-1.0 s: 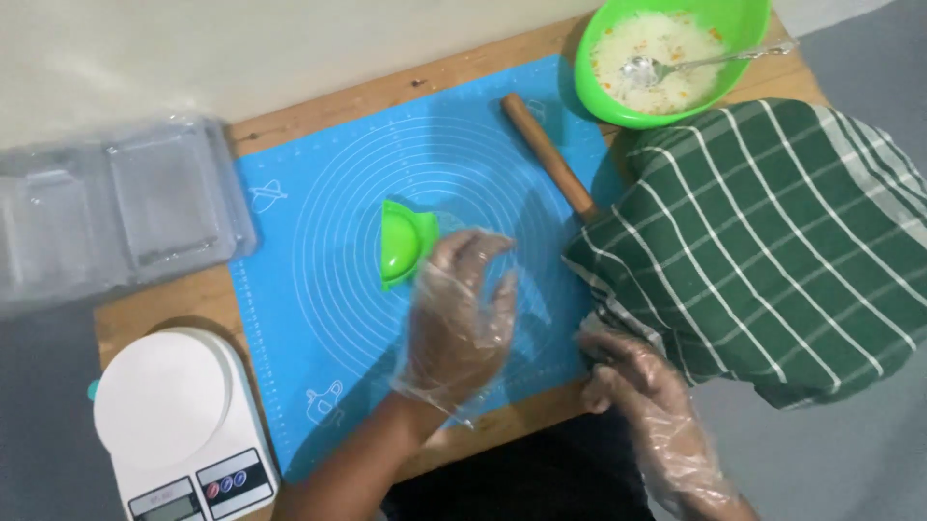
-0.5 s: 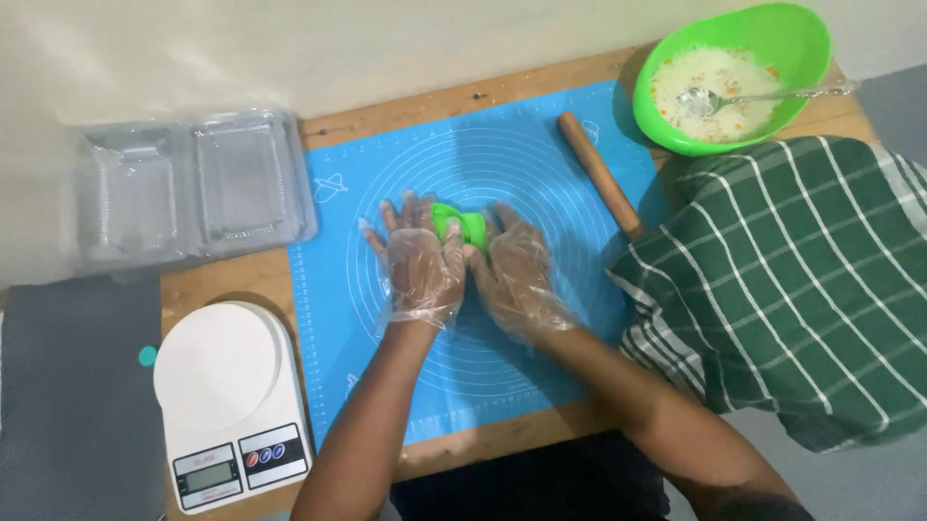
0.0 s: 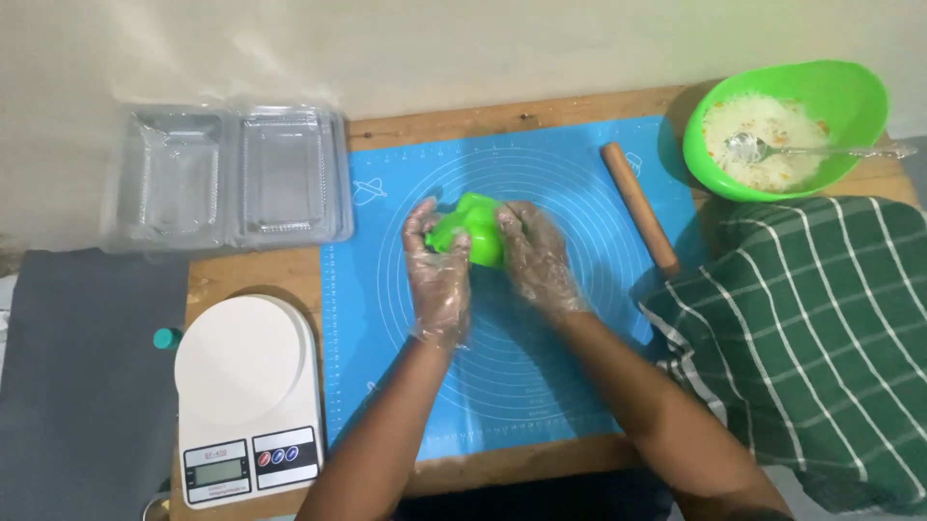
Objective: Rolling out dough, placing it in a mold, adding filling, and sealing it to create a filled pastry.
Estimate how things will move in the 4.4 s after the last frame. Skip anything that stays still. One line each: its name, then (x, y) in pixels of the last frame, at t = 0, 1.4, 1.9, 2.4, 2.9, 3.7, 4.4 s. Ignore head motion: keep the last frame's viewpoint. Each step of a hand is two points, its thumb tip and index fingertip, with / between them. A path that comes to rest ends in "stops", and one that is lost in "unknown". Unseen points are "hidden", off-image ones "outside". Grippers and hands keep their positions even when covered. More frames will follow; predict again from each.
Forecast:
green plastic pastry mold: (469, 230) (500, 258) (514, 234) (486, 207) (483, 213) (476, 214) (471, 211)
left hand: (473, 231)/(429, 196) (462, 245)/(460, 252) (461, 224)/(465, 203) (512, 235)/(452, 178) (501, 242)/(452, 189) (425, 223)/(413, 205) (493, 240)/(462, 209)
right hand: (504, 221)/(500, 192) (502, 241)/(502, 240) (568, 202)/(537, 221) (504, 234)/(497, 226) (492, 244)/(493, 225) (517, 227)/(517, 209) (512, 231)/(514, 217)

